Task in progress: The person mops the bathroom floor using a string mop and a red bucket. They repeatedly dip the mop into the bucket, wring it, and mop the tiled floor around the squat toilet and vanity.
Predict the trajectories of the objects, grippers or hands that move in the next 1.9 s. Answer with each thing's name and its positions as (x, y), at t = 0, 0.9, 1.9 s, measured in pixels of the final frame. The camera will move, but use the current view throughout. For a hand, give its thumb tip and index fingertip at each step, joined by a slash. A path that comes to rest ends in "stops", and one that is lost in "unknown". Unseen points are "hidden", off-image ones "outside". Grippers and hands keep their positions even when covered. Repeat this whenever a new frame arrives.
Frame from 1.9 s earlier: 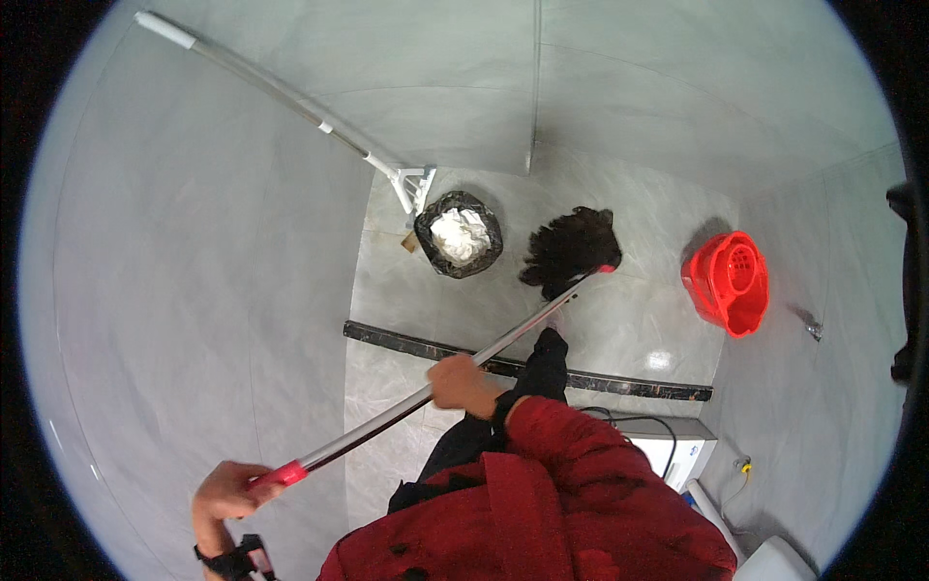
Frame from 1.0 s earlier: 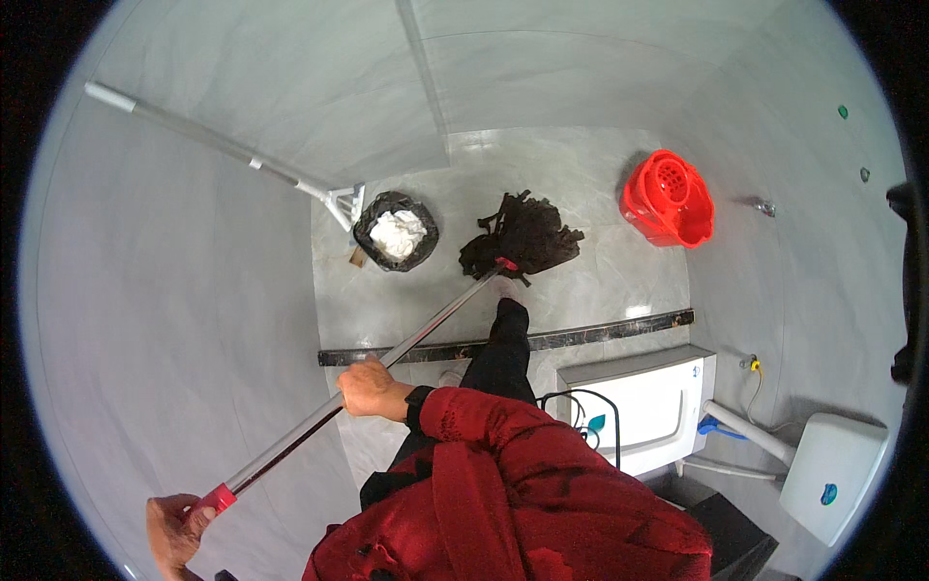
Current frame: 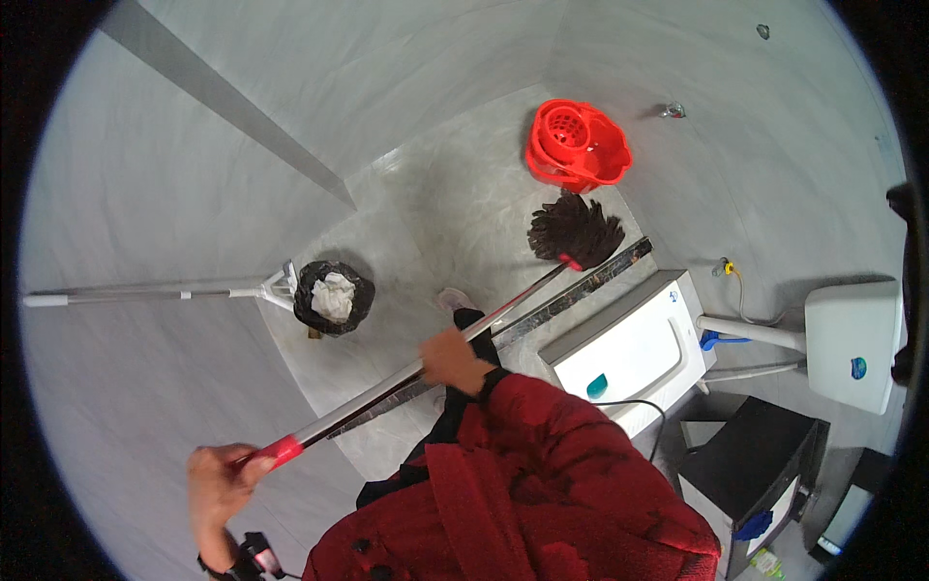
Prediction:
string mop with metal handle and red grip: (479, 327) (531, 214) (499, 80)
left hand: (277, 460)/(258, 463) (125, 231)/(120, 253) unknown
right hand: (430, 368)/(433, 359) (460, 270)/(462, 262) (389, 102)/(383, 92)

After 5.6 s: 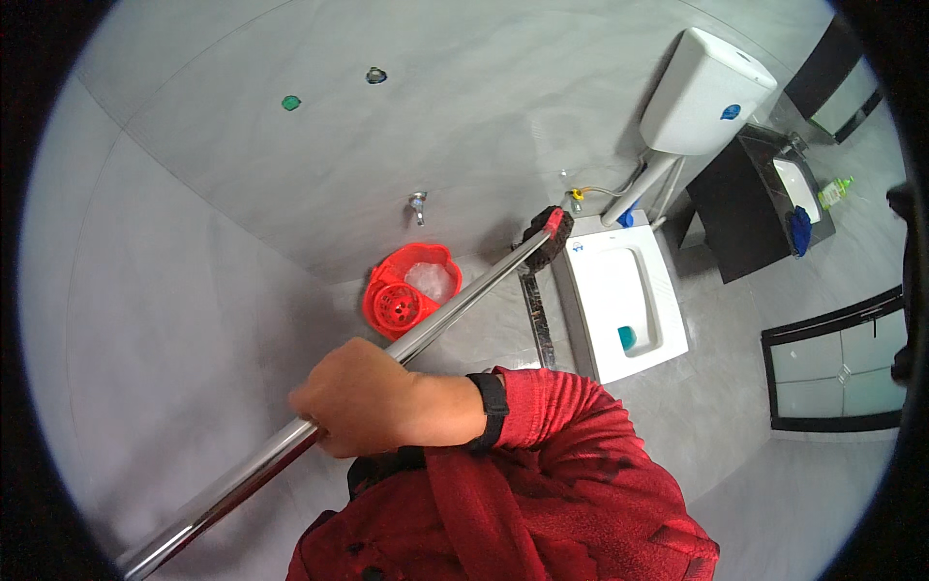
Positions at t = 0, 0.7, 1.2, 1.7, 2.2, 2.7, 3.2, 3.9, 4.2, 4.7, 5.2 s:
string mop with metal handle and red grip: (450, 309) (579, 225) (619, 197) (615, 210) (631, 217) (660, 212) (680, 235) (681, 261) (679, 283) (705, 289) (695, 292)
right hand: (334, 429)/(330, 413) (484, 280)/(480, 265) (527, 235)/(543, 242) (523, 236)/(537, 246) (555, 247)/(560, 246) (593, 245)/(596, 241) (608, 266)/(614, 266) (618, 293)/(618, 287) (631, 291)/(632, 282) (641, 311)/(641, 305) (622, 316)/(621, 310)

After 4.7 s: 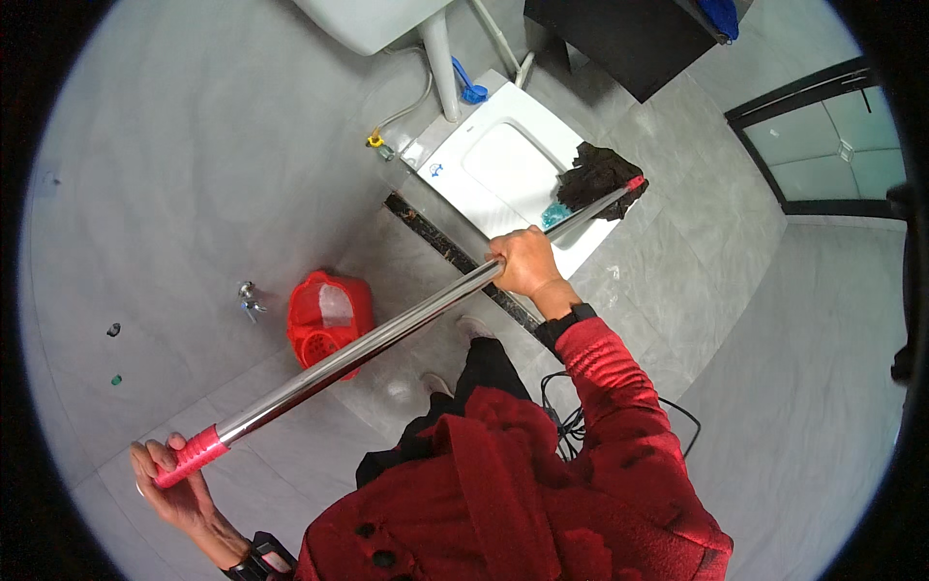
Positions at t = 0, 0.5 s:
string mop with metal handle and red grip: (555, 232) (519, 275)
left hand: (136, 465)/(152, 474) (130, 499)/(144, 505)
right hand: (500, 268)/(497, 261) (473, 297)/(468, 290)

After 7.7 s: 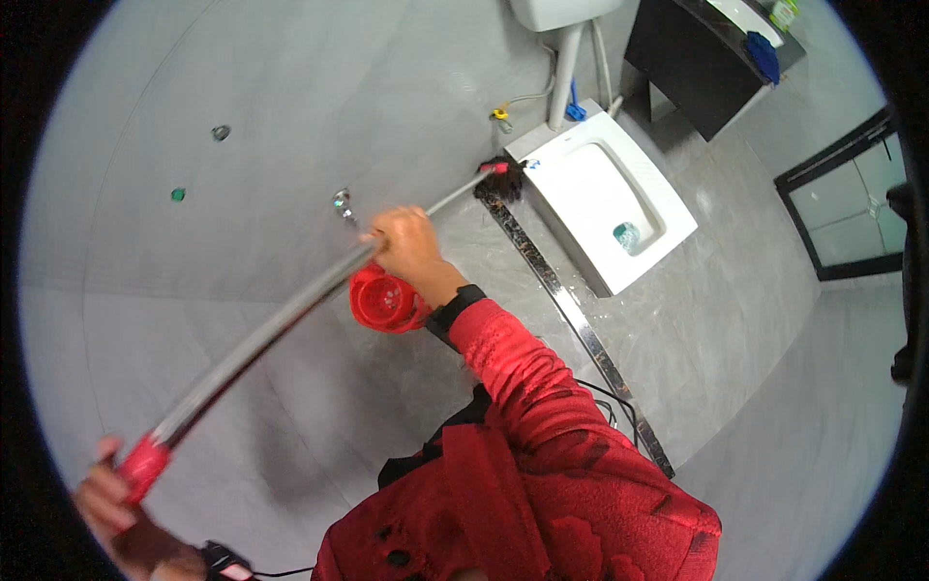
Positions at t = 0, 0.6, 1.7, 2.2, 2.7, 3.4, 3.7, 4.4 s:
string mop with metal handle and red grip: (433, 209) (569, 275) (645, 391) (736, 442) (755, 455) (752, 359) (771, 387) (788, 440)
right hand: (369, 237)/(382, 240) (479, 293)/(488, 293) (556, 360)/(559, 358) (669, 406)/(671, 404) (698, 423)/(693, 434) (659, 318)/(664, 322) (706, 346)/(704, 352) (734, 411)/(737, 420)

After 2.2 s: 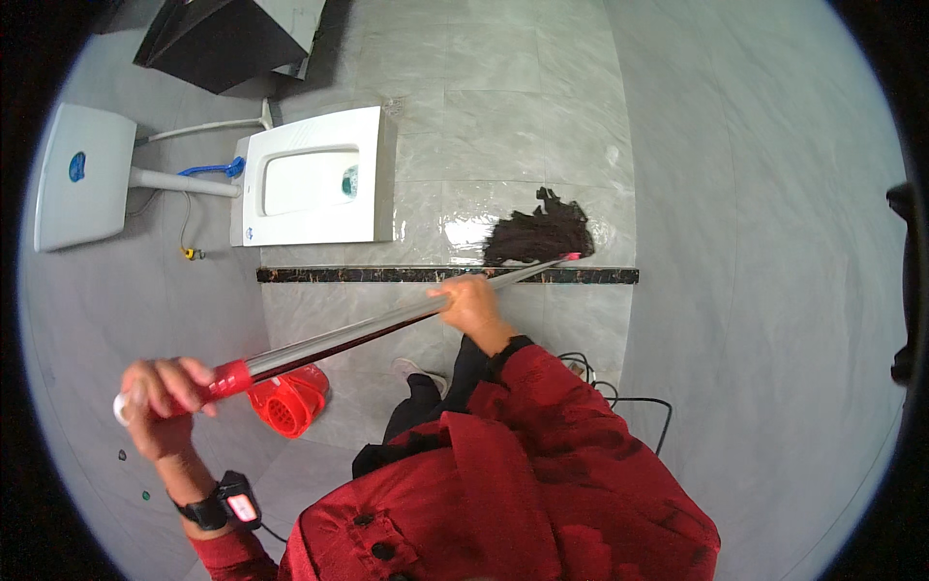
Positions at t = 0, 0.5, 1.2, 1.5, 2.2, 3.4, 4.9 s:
string mop with metal handle and red grip: (501, 282) (563, 259) (362, 217) (471, 178) (621, 173) (612, 21) outside
left hand: (137, 384)/(165, 412) (253, 348)/(281, 386) (121, 536)/(151, 543) (95, 492)/(137, 504) (402, 281)/(403, 334) (521, 7)/(508, 16) (482, 18)/(480, 25)
right hand: (439, 300)/(440, 297) (515, 266)/(527, 277) (316, 274)/(324, 271) (376, 235)/(389, 236) (551, 205)/(567, 208) (563, 70)/(562, 69) (475, 22)/(471, 20)

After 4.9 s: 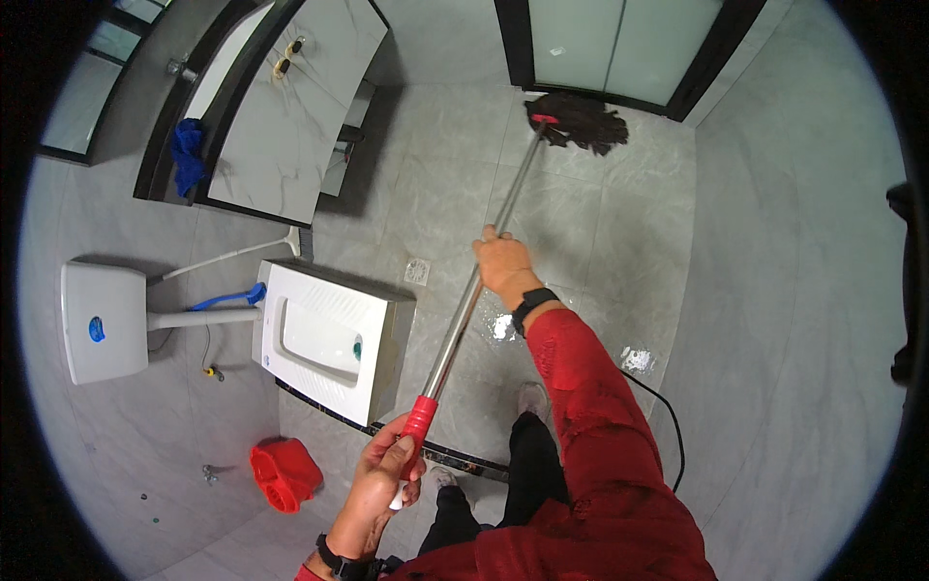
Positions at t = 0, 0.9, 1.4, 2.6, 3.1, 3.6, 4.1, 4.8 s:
string mop with metal handle and red grip: (502, 219) (456, 329) (527, 287) (273, 377) (263, 344) (303, 411) (330, 476) (274, 365)
left hand: (410, 438)/(419, 417) outside/(346, 552) (413, 484)/(426, 450) outside/(247, 552) (205, 551)/(218, 540) unknown
right hand: (485, 263)/(482, 253) (414, 395)/(426, 382) (511, 323)/(517, 309) (282, 418)/(284, 414) (269, 384)/(280, 380) (287, 440)/(305, 444) (331, 467)/(352, 472) (277, 387)/(289, 383)

